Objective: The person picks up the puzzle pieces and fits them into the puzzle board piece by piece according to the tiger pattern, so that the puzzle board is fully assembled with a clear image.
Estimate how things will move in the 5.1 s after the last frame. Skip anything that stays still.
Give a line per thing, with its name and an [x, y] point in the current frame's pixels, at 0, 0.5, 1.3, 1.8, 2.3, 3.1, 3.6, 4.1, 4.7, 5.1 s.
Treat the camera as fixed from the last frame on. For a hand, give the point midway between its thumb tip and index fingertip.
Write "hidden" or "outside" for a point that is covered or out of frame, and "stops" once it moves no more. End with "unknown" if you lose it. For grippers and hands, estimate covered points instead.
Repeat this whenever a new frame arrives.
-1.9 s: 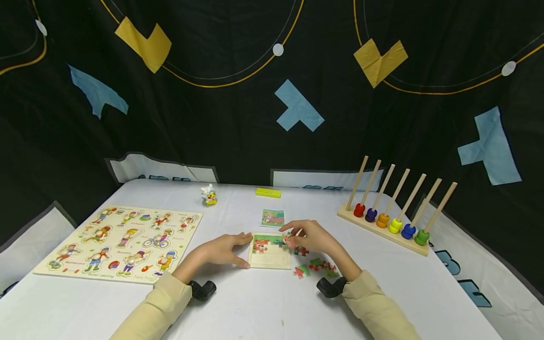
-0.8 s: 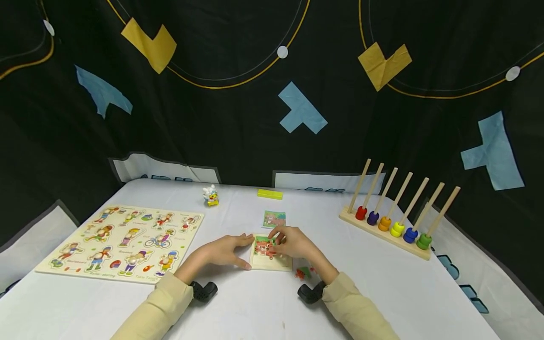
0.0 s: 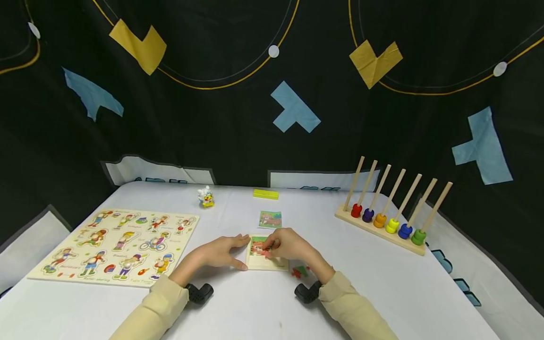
orange and teal puzzle piece: [299, 252] [299, 252] [299, 252] [299, 252] [299, 252] [300, 248] [302, 249] [292, 248] [279, 249] [279, 249]
right hand: [260, 251] [263, 248] [291, 238] [302, 240] [299, 248] [290, 251] [294, 246] [284, 240] [271, 244] [270, 246]

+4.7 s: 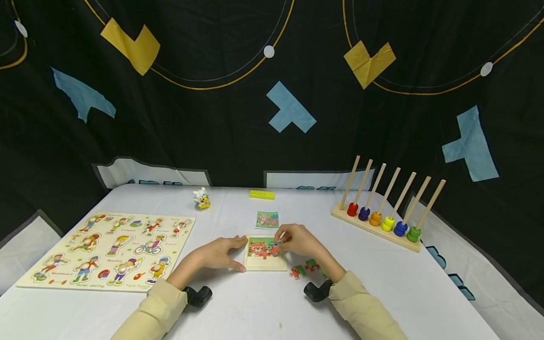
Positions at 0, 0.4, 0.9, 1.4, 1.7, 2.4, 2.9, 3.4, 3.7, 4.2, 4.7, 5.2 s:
mostly green corner puzzle piece: [326, 269] [326, 269] [326, 269] [326, 269] [326, 269] [326, 269] [327, 270] [327, 267] [323, 266] [296, 259] [268, 258] [255, 259]
right hand: [269, 245] [268, 246] [268, 248] [268, 250] [275, 249] [299, 257] [307, 262] [318, 267] [313, 261] [288, 252] [260, 251] [248, 252]

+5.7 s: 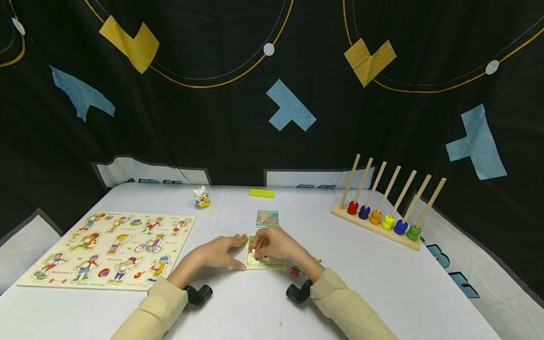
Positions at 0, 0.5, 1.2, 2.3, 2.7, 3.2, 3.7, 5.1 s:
green and orange edge puzzle piece: hidden hidden hidden [312, 264] [314, 266] [317, 261] [311, 250] [275, 254]
right hand: [248, 251] [248, 255] [256, 255] [306, 263] [308, 264] [308, 261] [300, 248] [267, 249]

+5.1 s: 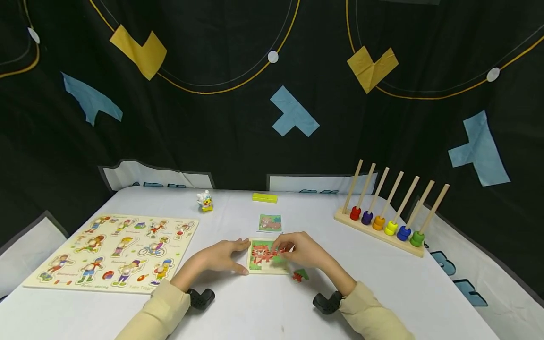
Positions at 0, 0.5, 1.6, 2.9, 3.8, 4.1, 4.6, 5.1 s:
green and orange edge puzzle piece: [278, 259] [268, 263] stops
right hand: [270, 253] [259, 259] [260, 260] [291, 271] [293, 270] [293, 263] [291, 261] unknown

